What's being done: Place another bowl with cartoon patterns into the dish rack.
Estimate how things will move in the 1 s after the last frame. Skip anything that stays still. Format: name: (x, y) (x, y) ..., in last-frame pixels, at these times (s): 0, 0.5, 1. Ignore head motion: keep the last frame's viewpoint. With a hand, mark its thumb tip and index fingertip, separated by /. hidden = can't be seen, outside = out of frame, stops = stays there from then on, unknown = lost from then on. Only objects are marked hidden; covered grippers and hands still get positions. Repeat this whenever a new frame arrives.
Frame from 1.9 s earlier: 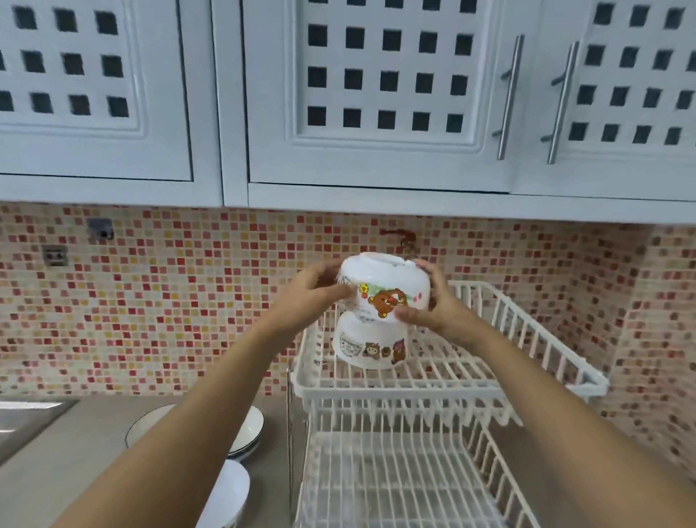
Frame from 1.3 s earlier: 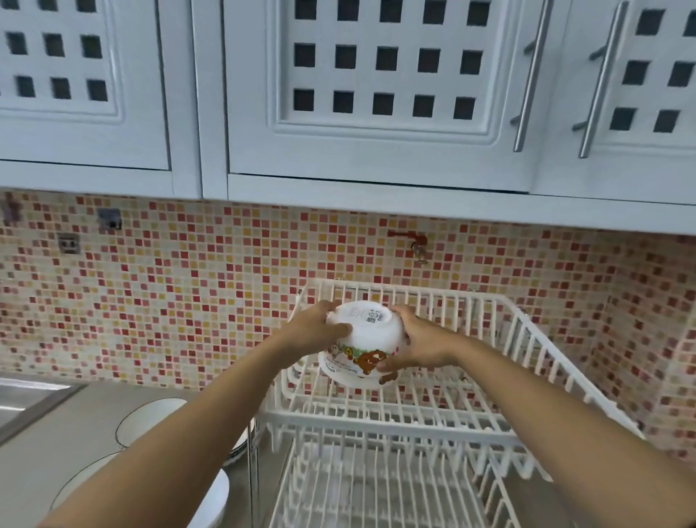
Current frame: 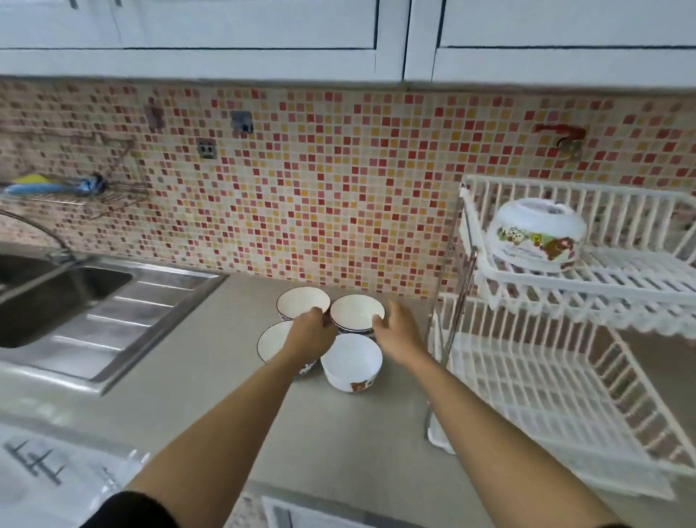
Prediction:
white cartoon bowl with bears and lettering: (351, 363) (351, 368) (348, 388)
left hand: (329, 324)/(319, 317) (332, 370)/(321, 365) (332, 370)/(324, 361)
right hand: (374, 315)/(386, 302) (356, 378)/(367, 383) (373, 380)/(370, 356)

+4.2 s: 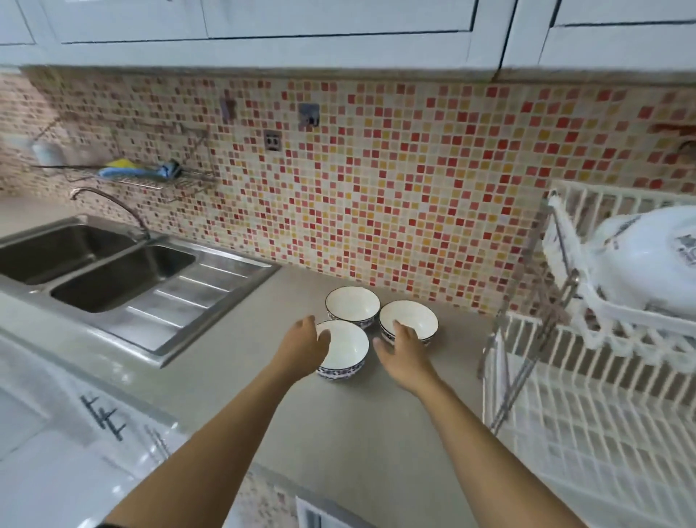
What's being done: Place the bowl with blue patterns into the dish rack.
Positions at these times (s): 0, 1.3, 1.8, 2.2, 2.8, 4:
blue floral bowl: (341, 348) (348, 310) (639, 161) outside outside outside
left hand: (324, 329)/(311, 317) (300, 307)/(299, 286) (559, 105)/(536, 125) outside outside outside
right hand: (375, 338)/(394, 321) (384, 302)/(386, 301) outside outside outside outside

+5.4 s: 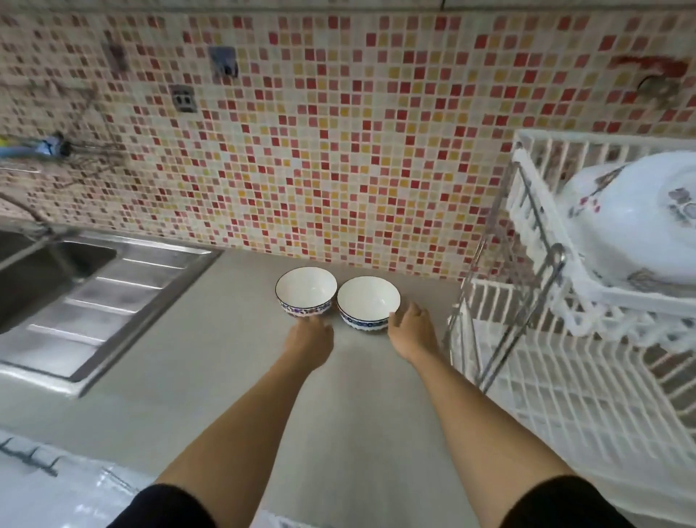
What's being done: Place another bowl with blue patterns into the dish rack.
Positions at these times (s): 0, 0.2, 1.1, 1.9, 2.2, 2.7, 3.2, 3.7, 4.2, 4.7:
bowl with dark blue patterned band: (369, 303) (368, 301) (355, 311) (517, 169) hidden outside outside outside outside outside
left hand: (326, 323)/(315, 329) (337, 313)/(331, 318) (318, 321)/(317, 297) (324, 96)/(417, 74) outside outside outside outside outside (460, 184)/(426, 149)
right hand: (392, 312)/(412, 306) (389, 309)/(404, 314) (380, 335)/(386, 316) unknown

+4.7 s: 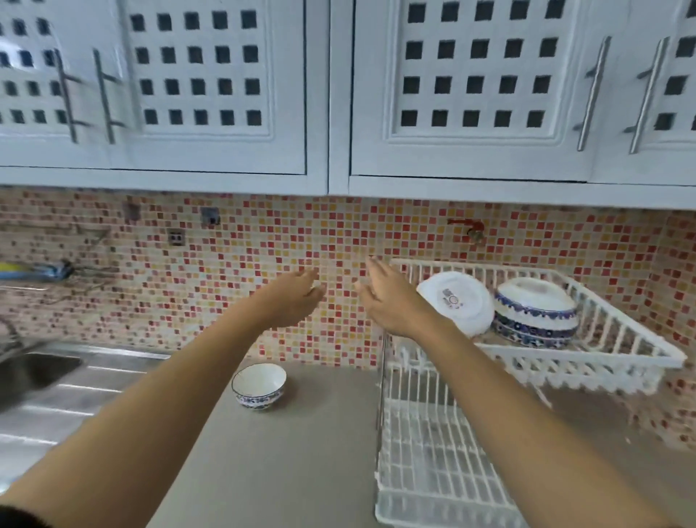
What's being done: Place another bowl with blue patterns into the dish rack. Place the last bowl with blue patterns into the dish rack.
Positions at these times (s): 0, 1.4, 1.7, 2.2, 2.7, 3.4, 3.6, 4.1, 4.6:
blue floral bowl: (259, 385) (258, 384) (258, 381) (242, 352) (285, 285) (576, 266) (586, 281) (565, 312) (557, 310)
left hand: (322, 288)/(313, 271) (238, 390)/(222, 382) (236, 389)/(223, 370) (212, 343)/(211, 341) (232, 268)/(255, 271) (586, 278)/(539, 231) (571, 319)/(546, 232) (556, 349)/(536, 269) (535, 347)/(535, 271)
right hand: (351, 282)/(362, 257) (273, 385)/(281, 387) (280, 390)/(280, 384) (265, 352)/(274, 341) (331, 274)/(342, 257) (630, 308)/(598, 230) (613, 331)/(604, 238) (581, 357)/(568, 268) (576, 352)/(573, 267)

